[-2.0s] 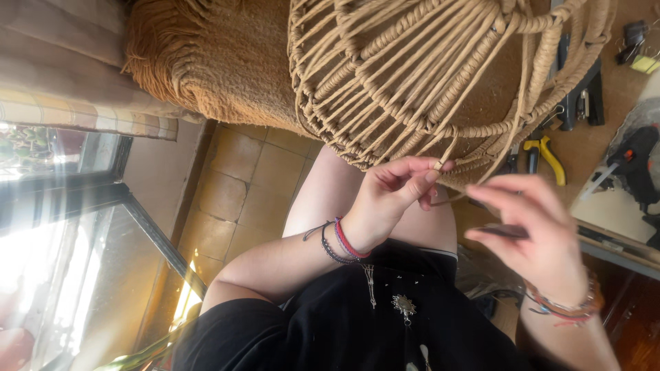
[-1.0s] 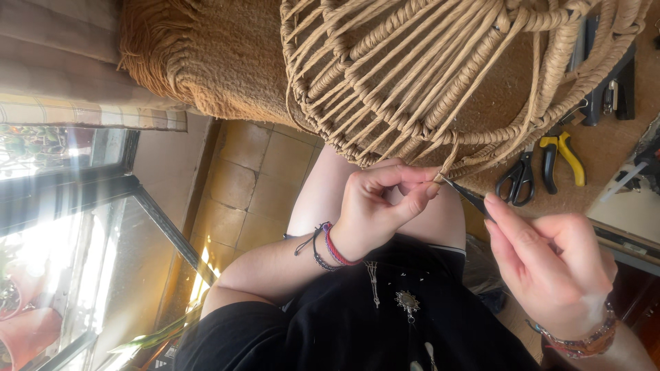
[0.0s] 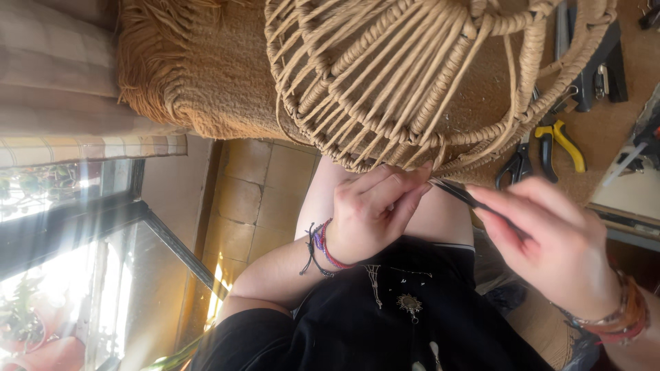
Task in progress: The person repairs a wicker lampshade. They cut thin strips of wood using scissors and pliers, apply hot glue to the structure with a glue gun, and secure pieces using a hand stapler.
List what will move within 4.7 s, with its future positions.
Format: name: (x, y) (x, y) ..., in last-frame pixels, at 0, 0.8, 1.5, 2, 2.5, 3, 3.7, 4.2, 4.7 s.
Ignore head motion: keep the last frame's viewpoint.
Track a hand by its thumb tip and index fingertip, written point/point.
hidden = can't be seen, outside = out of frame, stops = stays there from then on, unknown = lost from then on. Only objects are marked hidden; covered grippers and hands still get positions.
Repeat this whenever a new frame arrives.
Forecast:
black tweezers: (464, 196) (458, 185) (472, 196) (468, 197) (458, 192) (451, 184) (574, 96) (633, 54) (625, 65)
dark grey hand stapler: (598, 67) (598, 67) (598, 67) (598, 67) (598, 67) (598, 67) (598, 67) (598, 67) (628, 32)
loose tan wicker strand: (435, 171) (437, 171) (435, 169) (434, 170) (433, 168) (433, 169) (429, 176) (427, 178) (435, 189)
left hand: (424, 184)/(427, 174) (426, 189)/(429, 175) (424, 187)/(427, 176) (423, 186)/(424, 176) (423, 186)/(425, 175) (423, 187)/(425, 174) (423, 183)/(421, 182) (425, 184)/(420, 192) (434, 200)/(433, 198)
right hand: (483, 212)/(474, 192) (498, 206)/(477, 188) (478, 209)/(470, 187) (475, 204)/(468, 187) (479, 207)/(468, 189) (483, 208)/(469, 187) (547, 194)/(555, 178) (629, 75)/(657, 37) (597, 67)/(616, 89)

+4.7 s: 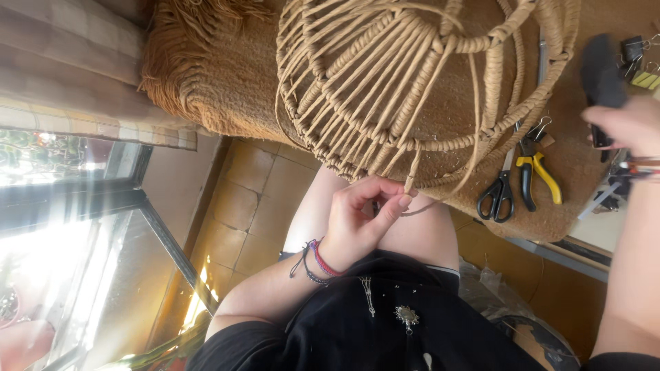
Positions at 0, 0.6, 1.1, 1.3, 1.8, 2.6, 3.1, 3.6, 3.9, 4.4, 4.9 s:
dark grey hand stapler: (603, 82) (441, 194) (426, 192) (430, 194) (426, 190) (427, 190) (426, 193) (431, 192) (486, 182) (594, 146) (590, 122)
loose tan wicker strand: (409, 190) (404, 185) (401, 178) (401, 177) (405, 175) (404, 181) (403, 178) (405, 183) (406, 185) (406, 183) (411, 178)
left hand: (407, 199)/(408, 198) (396, 199)/(396, 198) (391, 195)/(390, 195) (393, 194)/(389, 195) (393, 193)/(393, 192) (396, 197)/(395, 194) (394, 193)/(391, 193) (397, 197)/(398, 191) (399, 200)/(403, 189) (404, 193)/(397, 195) (404, 183)/(401, 189)
right hand: (580, 114)/(598, 136) (468, 235)/(471, 201) (468, 236)/(461, 199) (480, 233)/(466, 198) (458, 235)/(461, 196) (455, 236)/(460, 190) (465, 222)/(464, 203) (458, 237)/(467, 194) (489, 225)/(503, 199) (550, 178)/(592, 159) (544, 170)/(569, 156)

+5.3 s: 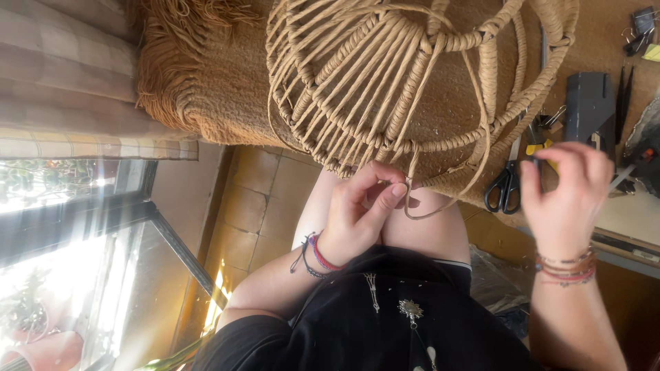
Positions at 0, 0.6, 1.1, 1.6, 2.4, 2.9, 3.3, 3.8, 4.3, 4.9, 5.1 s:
dark grey hand stapler: (590, 111) (590, 111) (590, 111) (590, 111) (602, 112) (486, 204) (442, 201) (445, 202) (438, 197) (543, 179) (617, 143)
left hand: (402, 189)/(403, 189) (411, 181)/(413, 186) (413, 182)/(413, 183) (427, 192)/(431, 193) (402, 199)/(418, 198) (387, 194)/(403, 199) (387, 197)/(397, 199) (386, 196)/(396, 197) (387, 192)/(395, 208) (399, 198)/(409, 186) (404, 202)/(412, 176)
right hand: (529, 160)/(541, 158) (413, 193)/(425, 206) (413, 188)/(429, 209) (412, 200)/(429, 209) (586, 147)/(605, 150) (487, 222)/(489, 194) (456, 224)/(455, 190) (460, 236)/(463, 190) (451, 228)/(458, 183) (527, 206)/(528, 189) (591, 184)/(604, 152)

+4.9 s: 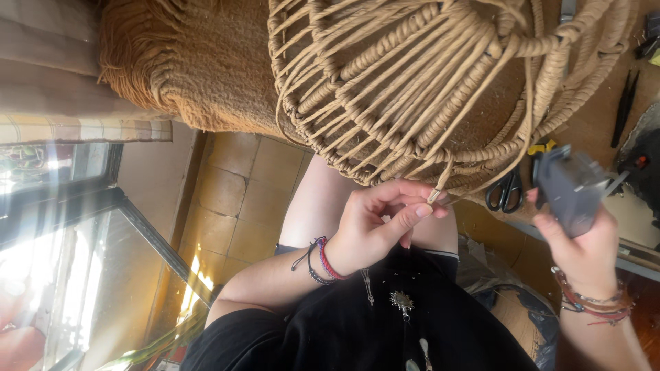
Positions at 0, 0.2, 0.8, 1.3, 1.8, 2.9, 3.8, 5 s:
dark grey hand stapler: (570, 192) (637, 156) (608, 110) (606, 115) stops
yellow and black pliers: (540, 149) (540, 149) (540, 149) (587, 182) (499, 234) (490, 236) (502, 209) (551, 194)
loose tan wicker strand: (435, 196) (437, 196) (433, 195) (444, 199) (454, 192) (437, 198) (433, 198) (452, 203)
left hand: (425, 210)/(435, 197) (429, 214)/(437, 184) (428, 205)/(425, 208) (439, 210)/(434, 211) (442, 199)/(447, 199) (431, 209)/(433, 205) (426, 213)/(430, 205) (452, 214)/(447, 216)
right hand: (539, 212)/(539, 194) (599, 191)/(615, 159) (555, 157)/(589, 147) (579, 208)/(590, 190) (516, 259)/(515, 225) (504, 260)/(472, 266) (518, 237)/(516, 189) (541, 203)/(562, 210)

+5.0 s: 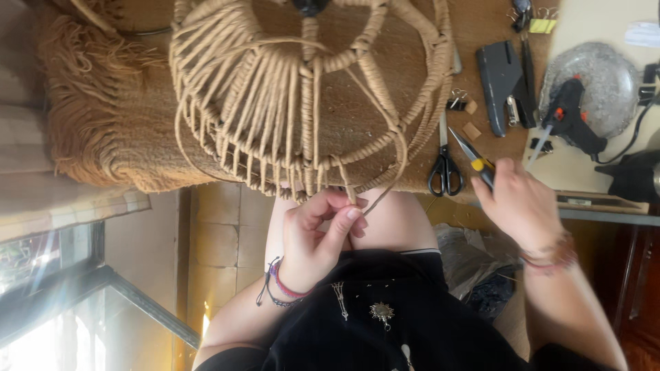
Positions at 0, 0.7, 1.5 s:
dark grey hand stapler: (503, 86) (504, 77) (388, 205)
yellow and black pliers: (481, 166) (474, 148) (474, 148)
loose tan wicker strand: (354, 200) (341, 204) (329, 198)
left hand: (355, 209)/(355, 213) (337, 216)/(348, 213) (320, 217)/(327, 212)
right hand: (475, 177)/(498, 178) (492, 116)/(539, 103) (413, 213)/(400, 191)

